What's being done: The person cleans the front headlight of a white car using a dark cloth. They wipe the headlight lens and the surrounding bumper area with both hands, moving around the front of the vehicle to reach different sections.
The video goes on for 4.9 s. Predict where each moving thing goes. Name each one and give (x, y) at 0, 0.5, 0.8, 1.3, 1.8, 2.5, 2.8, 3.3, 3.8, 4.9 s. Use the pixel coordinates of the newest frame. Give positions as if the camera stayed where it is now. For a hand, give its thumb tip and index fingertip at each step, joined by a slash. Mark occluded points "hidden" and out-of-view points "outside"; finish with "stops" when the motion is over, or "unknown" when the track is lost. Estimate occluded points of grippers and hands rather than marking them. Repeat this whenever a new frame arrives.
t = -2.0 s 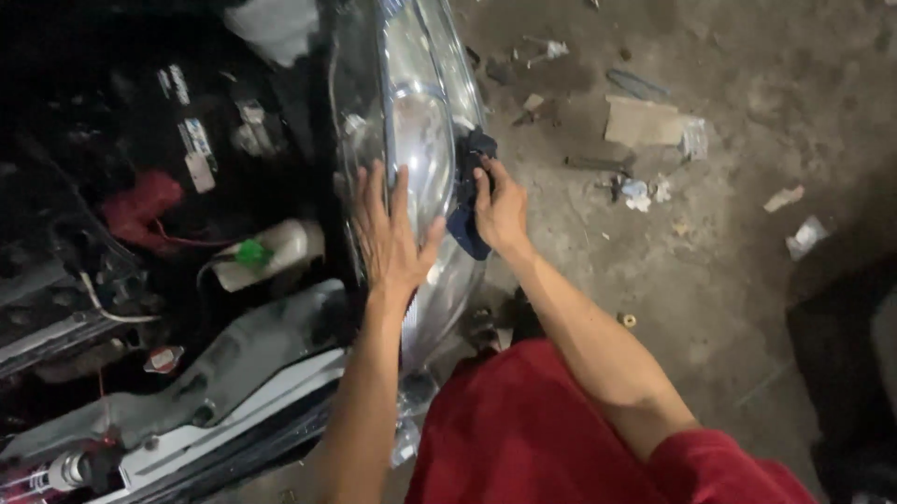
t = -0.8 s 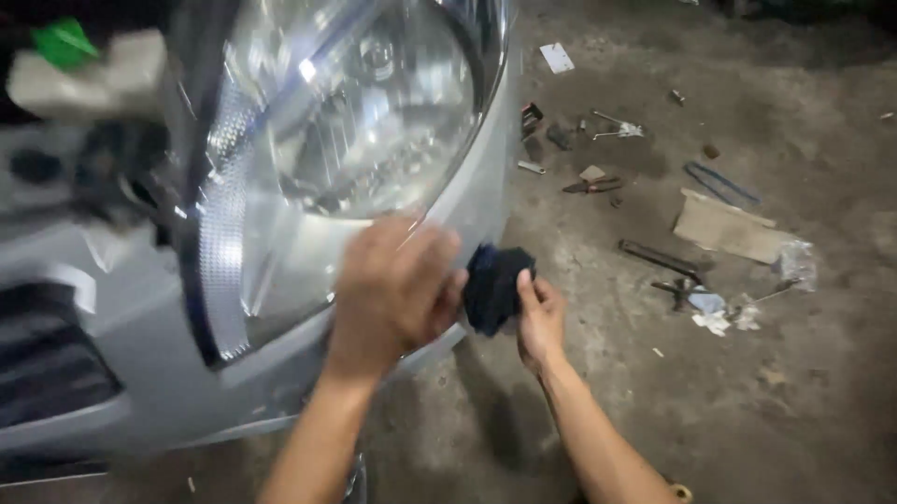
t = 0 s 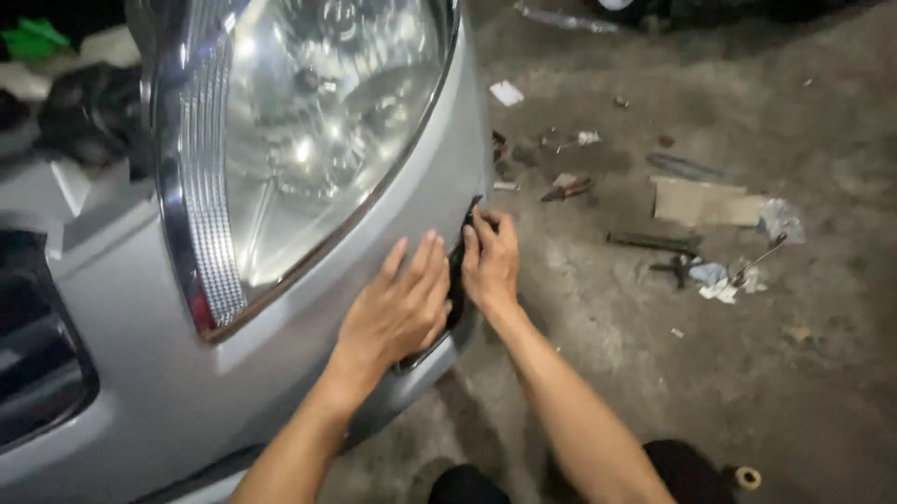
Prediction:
dark blue cloth: (461, 259) (462, 271) (463, 266) (469, 281) (470, 281) (474, 260) (481, 269) (477, 290) (451, 304) (490, 237)
left hand: (451, 295)/(446, 258) (455, 315)/(455, 261) (453, 302)/(455, 251) (451, 299)/(457, 245) (446, 300)/(455, 248) (476, 317)/(439, 256) (450, 272)/(433, 259) (451, 273)/(442, 262) (443, 272)/(421, 284) (443, 283)/(424, 289)
right hand: (466, 230)/(470, 210) (462, 256)/(464, 246) (470, 237)/(473, 232) (465, 240)/(463, 231) (467, 237)/(465, 225) (516, 206)/(495, 206) (531, 217)/(543, 208) (494, 288)/(494, 284) (465, 307)/(463, 303) (466, 250)/(468, 235)

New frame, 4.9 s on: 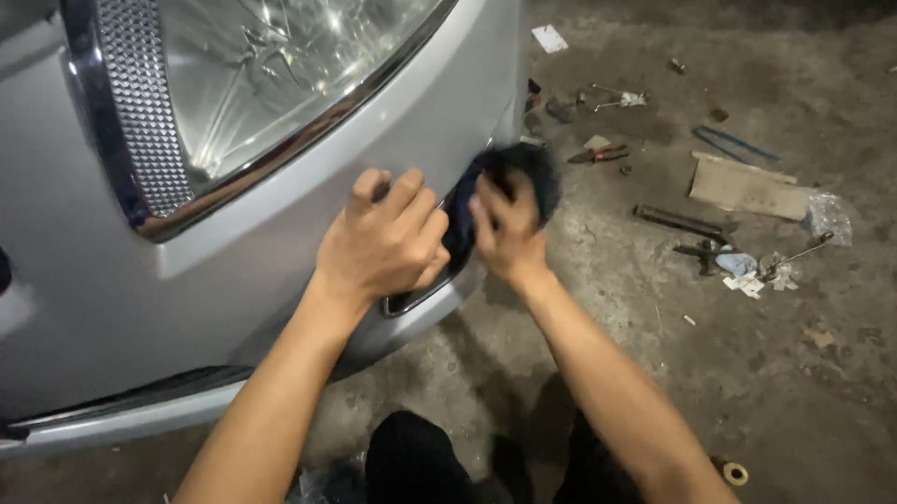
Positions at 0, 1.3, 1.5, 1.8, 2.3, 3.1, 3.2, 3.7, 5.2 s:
dark blue cloth: (505, 189) (487, 205) (478, 239) (486, 220) (497, 231) (498, 242) (467, 271) (428, 306) (395, 327)
left hand: (439, 231)/(417, 235) (440, 227)/(421, 232) (439, 226)/(420, 229) (440, 227)/(420, 229) (424, 224)/(418, 228) (420, 232)/(416, 231) (416, 235)/(416, 230) (430, 221)/(423, 227) (428, 227)/(426, 219)
right hand: (475, 200)/(479, 184) (504, 191)/(503, 192) (492, 236)/(494, 235) (441, 257)/(453, 228) (462, 255)/(468, 244) (462, 261)/(465, 246) (465, 283)/(460, 264) (426, 294)/(427, 299) (407, 310)/(405, 297)

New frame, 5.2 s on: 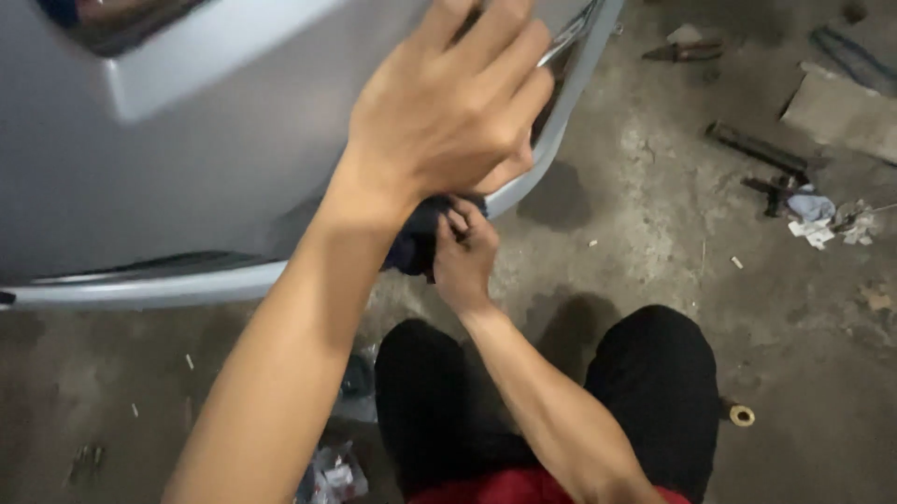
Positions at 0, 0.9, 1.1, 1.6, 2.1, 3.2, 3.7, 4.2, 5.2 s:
dark blue cloth: (425, 234) (521, 180) (472, 221) (496, 205) (523, 193) hidden outside outside outside
left hand: (499, 105)/(500, 92) (497, 112)/(488, 102) (493, 116)/(487, 107) (514, 130)/(483, 106) (518, 136)/(489, 107) (824, 8)/outside outside outside outside
right hand: (440, 216)/(439, 201) (493, 214)/(491, 189) (459, 225)/(451, 219) (480, 221)/(474, 206) (497, 221)/(496, 193) (604, 164)/(591, 154) outside outside outside

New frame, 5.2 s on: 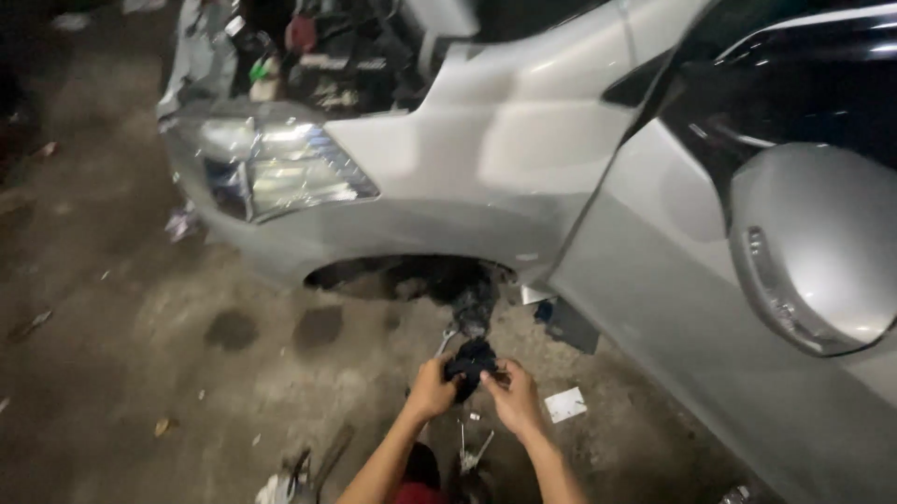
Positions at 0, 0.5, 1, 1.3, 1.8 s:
dark blue cloth: (471, 367) (417, 457) outside (420, 497) (417, 434)
left hand: (459, 374)/(463, 359) (414, 462)/(412, 447) outside (412, 477)/(410, 482) (410, 439)/(397, 423)
right hand: (484, 370)/(489, 364) (434, 452)/(441, 434) (420, 492)/(417, 466) (452, 443)/(444, 424) (430, 415)/(427, 402)

